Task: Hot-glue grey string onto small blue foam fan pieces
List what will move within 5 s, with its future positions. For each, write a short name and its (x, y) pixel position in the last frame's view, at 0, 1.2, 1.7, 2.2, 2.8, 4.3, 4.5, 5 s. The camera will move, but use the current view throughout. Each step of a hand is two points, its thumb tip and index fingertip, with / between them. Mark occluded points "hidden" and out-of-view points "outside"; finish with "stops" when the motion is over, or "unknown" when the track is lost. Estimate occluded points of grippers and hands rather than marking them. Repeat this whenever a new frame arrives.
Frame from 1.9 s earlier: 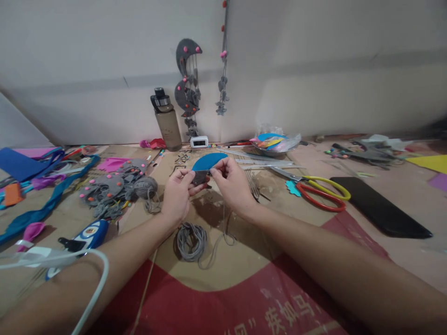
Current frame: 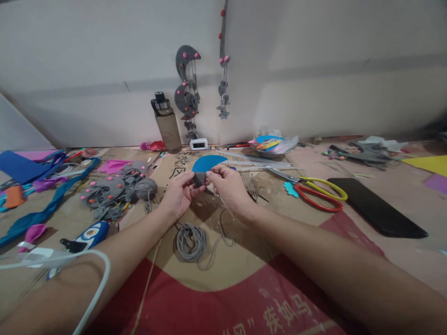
blue foam crescent partly wrapped in grey string: (203, 168) (197, 170) (199, 172) (198, 171) (200, 169) (200, 169) (200, 169) (188, 168)
left hand: (196, 174)/(198, 173) (201, 177)/(197, 180) (202, 178)/(197, 180) (200, 177)/(193, 180) (199, 174)/(197, 179) (204, 174)/(202, 176) (206, 175)/(206, 175) (196, 171)/(194, 172)

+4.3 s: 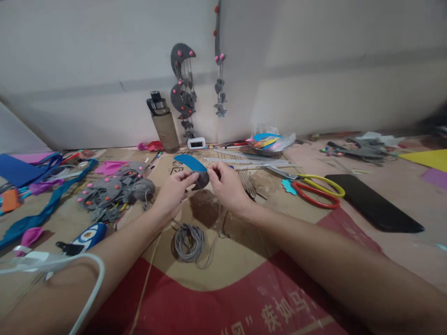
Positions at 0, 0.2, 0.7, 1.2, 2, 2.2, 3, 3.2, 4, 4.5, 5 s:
blue foam crescent partly wrapped in grey string: (197, 168) (196, 169) (185, 168) (178, 165) (179, 166) (177, 165) (169, 164) stops
blue hot glue gun: (230, 171) (230, 171) (230, 171) (230, 171) (224, 173) (225, 160) (216, 166) stops
left hand: (201, 174)/(199, 176) (203, 174)/(203, 174) (193, 171)/(191, 172) (185, 168)/(182, 169) (186, 169)/(184, 170) (184, 170)/(182, 170) (178, 167)/(176, 167) stops
right hand: (210, 169)/(209, 174) (209, 169)/(208, 174) (206, 171)/(203, 171) (192, 190)/(192, 193) (229, 181)/(230, 179) (228, 175)/(230, 169) (215, 180)/(213, 174) stops

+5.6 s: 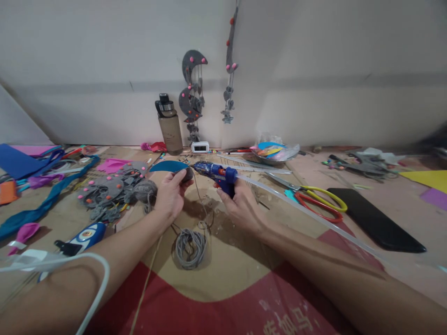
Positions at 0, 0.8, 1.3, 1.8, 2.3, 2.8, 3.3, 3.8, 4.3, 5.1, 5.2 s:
blue foam crescent partly wrapped in grey string: (176, 167) (184, 170) (189, 171) (194, 173) (197, 176) stops
blue hot glue gun: (223, 175) (233, 175) stops
left hand: (186, 170)/(182, 170) (195, 175)/(191, 175) (197, 177)/(195, 177) (201, 179)/(198, 178) (202, 182)/(201, 181) (202, 184)/(200, 184) stops
right hand: (220, 189)/(218, 180) (218, 177)/(223, 172) (207, 173)/(207, 176) (209, 175)/(207, 178) (207, 179)/(210, 184) stops

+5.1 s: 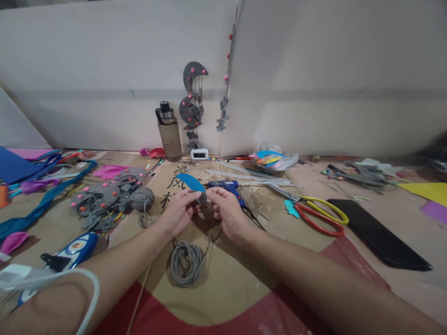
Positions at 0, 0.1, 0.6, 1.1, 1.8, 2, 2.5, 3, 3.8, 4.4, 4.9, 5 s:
blue foam crescent partly wrapped in grey string: (197, 187) (197, 187) (202, 185) (205, 182) (207, 182) (206, 182) (207, 180) (208, 181) (206, 182) (202, 184) stops
left hand: (202, 193)/(201, 194) (202, 193)/(202, 194) (198, 190)/(198, 191) (196, 188)/(197, 188) (194, 188)/(190, 188) (190, 186)/(190, 190) (199, 190)/(202, 193) (196, 188)/(196, 197) (198, 190)/(199, 195) (205, 197)/(207, 194) (202, 190)/(202, 194) (201, 189)/(200, 194)
right hand: (207, 191)/(208, 196) (206, 192)/(208, 196) (213, 187)/(214, 192) (215, 185)/(217, 191) (216, 185)/(217, 191) (216, 185)/(218, 191) (218, 183)/(219, 190) (218, 184)/(218, 189) (216, 185)/(216, 191) (213, 187)/(213, 193) stops

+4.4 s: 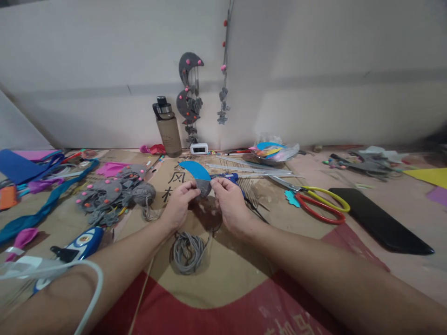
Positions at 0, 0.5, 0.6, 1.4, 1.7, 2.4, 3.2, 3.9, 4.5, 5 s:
left hand: (204, 189)/(207, 187) (201, 183)/(201, 186) (200, 182)/(199, 187) (199, 181)/(199, 183) (198, 183)/(197, 186) (198, 182)/(198, 182) (208, 190)/(200, 183) (202, 187)/(196, 183) (200, 184)/(198, 182) (195, 181)/(192, 183)
right hand: (211, 180)/(213, 186) (211, 180)/(212, 186) (211, 180)/(211, 186) (210, 181)/(209, 186) (208, 182)/(208, 187) (208, 181)/(208, 184) (210, 182)/(209, 185) (204, 187)/(198, 184) (206, 189)/(198, 185) (198, 198)/(193, 198)

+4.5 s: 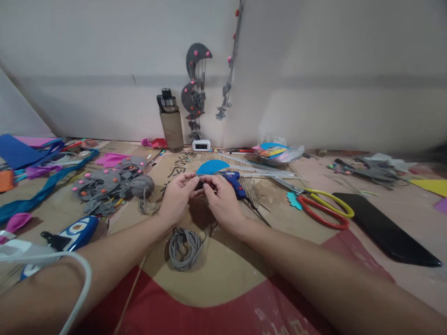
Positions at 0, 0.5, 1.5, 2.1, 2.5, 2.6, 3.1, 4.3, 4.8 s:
blue foam crescent partly wrapped in grey string: (207, 171) (203, 169) (193, 165) stops
blue hot glue gun: (233, 179) (233, 179) (241, 161) (221, 172) (220, 174) (220, 175) (219, 176) (221, 174) (224, 174)
left hand: (200, 179)/(199, 176) (195, 175)/(192, 177) (187, 173)/(186, 173) (189, 174)/(187, 174) (191, 173)/(188, 175) (191, 173)/(189, 174) (193, 173)/(189, 175) (190, 173)/(187, 175) (188, 172)/(186, 173)
right hand: (206, 184)/(198, 180) (197, 192)/(192, 193) (237, 176)/(240, 168) (215, 188)/(215, 184) (215, 189)/(215, 179) (215, 188)/(215, 179) (216, 189)/(214, 179) (218, 189)/(217, 178) (219, 188)/(217, 176)

